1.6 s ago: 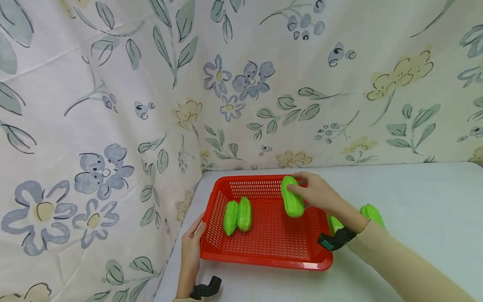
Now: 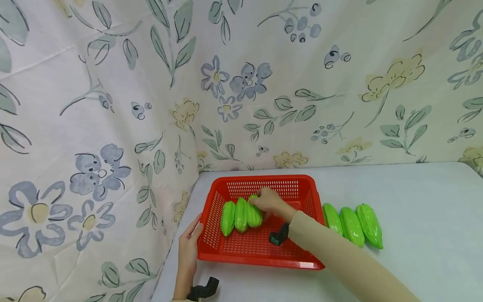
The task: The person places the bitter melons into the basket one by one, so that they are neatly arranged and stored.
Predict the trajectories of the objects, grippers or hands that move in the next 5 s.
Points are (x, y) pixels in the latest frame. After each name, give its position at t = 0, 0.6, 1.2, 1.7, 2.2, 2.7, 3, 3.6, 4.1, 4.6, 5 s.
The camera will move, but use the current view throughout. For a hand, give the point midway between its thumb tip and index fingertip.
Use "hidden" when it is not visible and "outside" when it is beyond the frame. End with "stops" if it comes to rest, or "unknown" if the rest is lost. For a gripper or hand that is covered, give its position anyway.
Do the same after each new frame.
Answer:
right hand: (252, 204) (253, 210) (256, 209) (253, 200) (249, 198) (251, 198) (251, 197) (251, 196) (270, 189) (312, 183) (342, 182)

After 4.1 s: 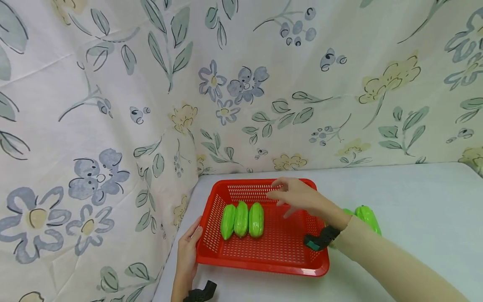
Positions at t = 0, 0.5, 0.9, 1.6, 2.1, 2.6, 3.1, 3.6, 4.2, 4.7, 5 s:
green bitter melon with pointed tip: (368, 221) (368, 221) (368, 221) (368, 221) (368, 221) (370, 227) (369, 227) (370, 228) (370, 228) (376, 215) (379, 211)
right hand: (269, 192) (310, 184) (340, 184) (382, 187) (376, 203) (367, 209) (365, 212) (365, 212) (365, 211) (372, 199) (375, 194)

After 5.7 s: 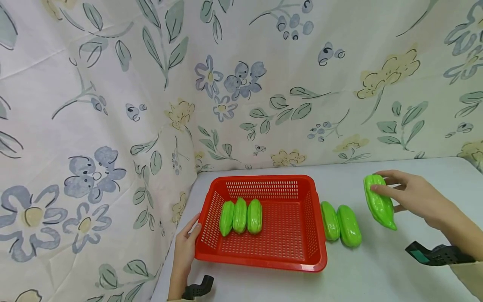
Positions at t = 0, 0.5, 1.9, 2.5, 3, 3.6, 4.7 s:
green bitter melon with pointed tip: (380, 201) (363, 203) (269, 200) (266, 205) (268, 214) stops
right hand: (375, 182) (358, 184) (265, 184) (262, 190) (264, 202) (266, 207) (267, 190)

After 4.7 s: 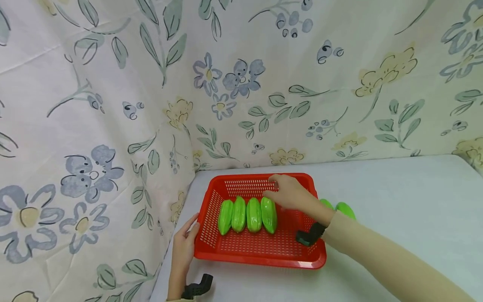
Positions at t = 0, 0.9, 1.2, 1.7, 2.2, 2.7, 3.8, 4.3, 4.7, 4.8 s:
plump green bitter melon: (346, 211) (346, 211) (346, 211) (346, 211) (346, 211) (346, 211) (352, 223) (354, 222) (355, 215) (356, 211)
right hand: (266, 188) (292, 180) (317, 178) (350, 181) (352, 195) (350, 207) (345, 212) (346, 211) (349, 204) (350, 201)

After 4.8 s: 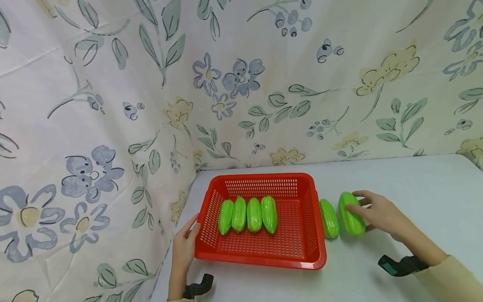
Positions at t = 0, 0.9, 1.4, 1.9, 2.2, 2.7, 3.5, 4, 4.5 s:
plump green bitter melon: (352, 213) (360, 196) (357, 194) (329, 196) (311, 196) (286, 198) (280, 207) (284, 214) (282, 216)
right hand: (351, 202) (360, 182) (357, 179) (328, 183) (309, 183) (284, 186) (278, 195) (280, 201) (279, 202)

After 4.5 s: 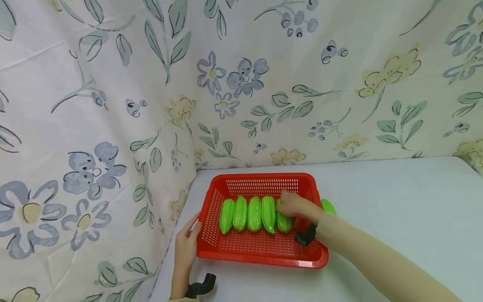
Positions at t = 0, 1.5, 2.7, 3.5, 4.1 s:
right hand: (280, 202) (279, 175) (327, 174) (330, 185) (333, 190)

